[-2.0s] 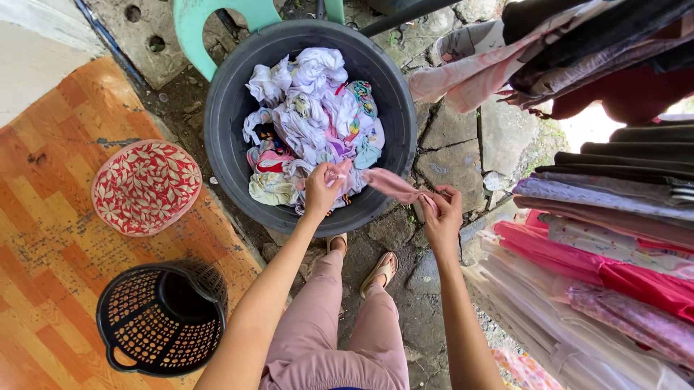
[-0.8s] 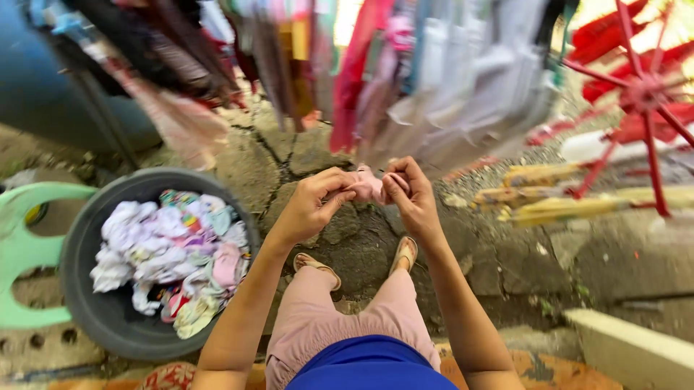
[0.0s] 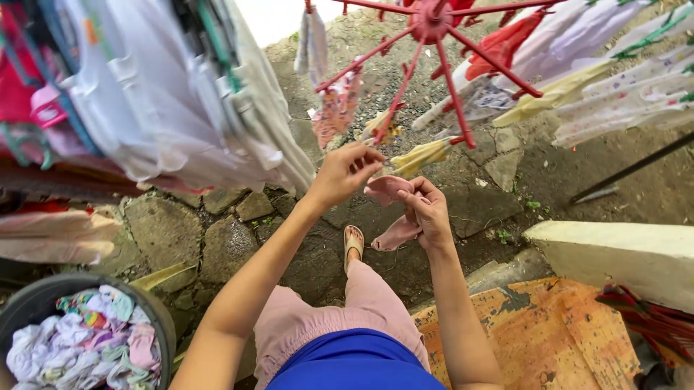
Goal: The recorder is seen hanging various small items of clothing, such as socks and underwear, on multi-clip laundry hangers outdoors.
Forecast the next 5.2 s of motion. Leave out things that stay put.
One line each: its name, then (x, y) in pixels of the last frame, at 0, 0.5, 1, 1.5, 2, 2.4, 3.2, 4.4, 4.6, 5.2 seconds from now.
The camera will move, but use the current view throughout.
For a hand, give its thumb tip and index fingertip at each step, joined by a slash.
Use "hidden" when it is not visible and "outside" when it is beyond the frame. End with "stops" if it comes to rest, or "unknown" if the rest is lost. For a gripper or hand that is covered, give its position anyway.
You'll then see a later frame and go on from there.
dusty pink sock: (386, 190) (472, 181) (422, 129) (419, 120) (411, 112) (409, 116) (413, 100) stops
dusty pink sock: (397, 232) (471, 220) (441, 165) (427, 154) (414, 143) (424, 146) (434, 135) (436, 137) (434, 138) (422, 133)
red round clip hanger: (432, 18) (441, 16) (437, 20) (430, 21) (429, 32) (427, 37) (424, 22) (422, 32) stops
left hand: (380, 168)/(381, 160) (430, 79)/(446, 71) (436, 82)/(436, 79) (424, 83)/(432, 80) (422, 88)/(427, 87) (423, 93)/(426, 93) (434, 120)/(434, 107) (447, 124)/(444, 118) (442, 126)/(439, 118) (390, 144)/(394, 135)
right hand: (402, 194)/(407, 191) (498, 177)/(494, 177) (443, 120)/(442, 116) (430, 102)/(431, 101) (426, 102)/(427, 105) (431, 106)/(431, 110) (444, 125)/(445, 123) (453, 127)/(452, 126) (453, 129)/(450, 128) (434, 191)/(433, 186)

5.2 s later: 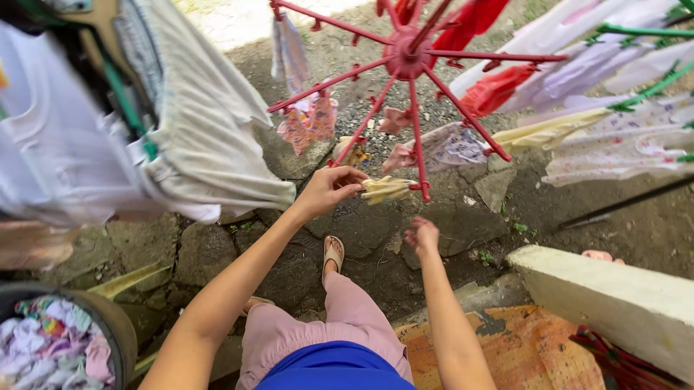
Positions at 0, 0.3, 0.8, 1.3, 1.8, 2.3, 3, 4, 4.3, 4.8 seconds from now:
light pink patterned sock: (99, 358) (99, 358) (99, 358) (99, 358) (99, 358) (146, 371) outside (58, 383) (48, 365) (48, 366)
white sock: hidden hidden hidden hidden hidden hidden hidden (133, 389) outside outside
left hand: (360, 188)/(366, 177) (287, 212)/(292, 202) (175, 316)/(174, 308) (95, 387)/(95, 381) (177, 352)/(163, 352) (168, 379)/(168, 371) outside (150, 389)/(152, 387) outside outside
right hand: (415, 222)/(414, 216) (331, 208)/(312, 216) (155, 298)/(143, 309) (65, 372)/(66, 355) outside/(32, 376) outside outside (12, 387)/(21, 378) (29, 382)/outside outside

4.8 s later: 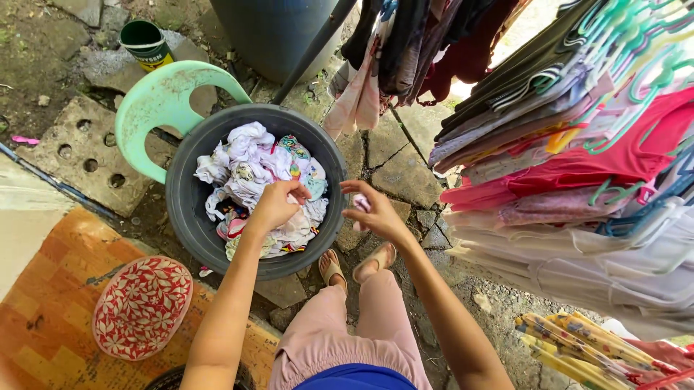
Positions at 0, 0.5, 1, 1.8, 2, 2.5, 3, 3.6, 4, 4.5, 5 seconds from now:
light pink patterned sock: (361, 204) (385, 185) (430, 183) (476, 173) (486, 169) (478, 166) (427, 129) (412, 108) (402, 95) (402, 105) (438, 115)
white sock: (293, 220) (398, 213) (477, 189) (584, 140) (600, 129) (587, 123) (500, 72) outside (486, 2) (472, 12) outside
blue rectangular clip hanger: hidden (430, 3) (430, 3) outside outside outside outside outside outside outside outside
left hand: (290, 203)/(303, 195) (340, 193)/(350, 172) (370, 184)/(385, 158) outside outside (456, 59)/(475, 45) (438, 21)/outside (428, 11)/(428, 5) (428, 18)/(427, 20) (429, 27)/(431, 23) (430, 26)/(431, 26)
right hand: (344, 212)/(342, 182) (365, 185)/(362, 180) (404, 197)/(402, 180) (445, 173)/(450, 171) (455, 167)/(458, 165) (451, 161)/(447, 153) (418, 99)/(414, 93) (422, 62)/(419, 60) (430, 57)/(424, 57) (433, 63)/(420, 78) (446, 71)/(442, 70)

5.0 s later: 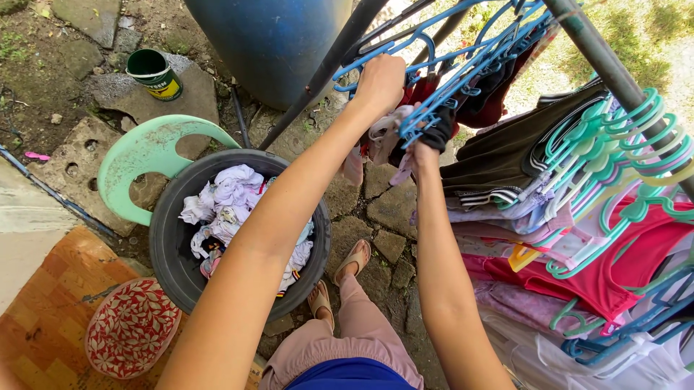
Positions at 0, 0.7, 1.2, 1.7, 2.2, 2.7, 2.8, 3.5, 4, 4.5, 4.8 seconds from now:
light pink patterned sock: (403, 168) (389, 166) (394, 163) (390, 165) (388, 163) (352, 197) (347, 199) (357, 240) (462, 344) outside outside
white sock: (387, 129) (372, 130) (364, 134) (364, 127) (352, 135) (352, 135) (352, 135) hidden hidden hidden hidden
blue rectangular clip hanger: (445, 56) (436, 60) (439, 56) (435, 63) (426, 61) (400, 77) (400, 77) (400, 77) (400, 77) hidden hidden
left hand: (391, 84)/(392, 84) (395, 88)/(395, 83) (401, 94)/(397, 87) (397, 89)/(397, 85) (392, 87)/(391, 77) (340, 211)/(339, 199) (320, 205)/(321, 200) (270, 175)/(274, 193) (406, 235)/(398, 256) (504, 382)/(481, 388) outside
right hand: (415, 121)/(412, 120) (404, 121)/(401, 130) (407, 111)/(404, 121) (406, 115)/(402, 115) (392, 120)/(390, 115) (381, 178)/(368, 165) (387, 188)/(376, 177) (437, 272)/(437, 268) outside outside outside

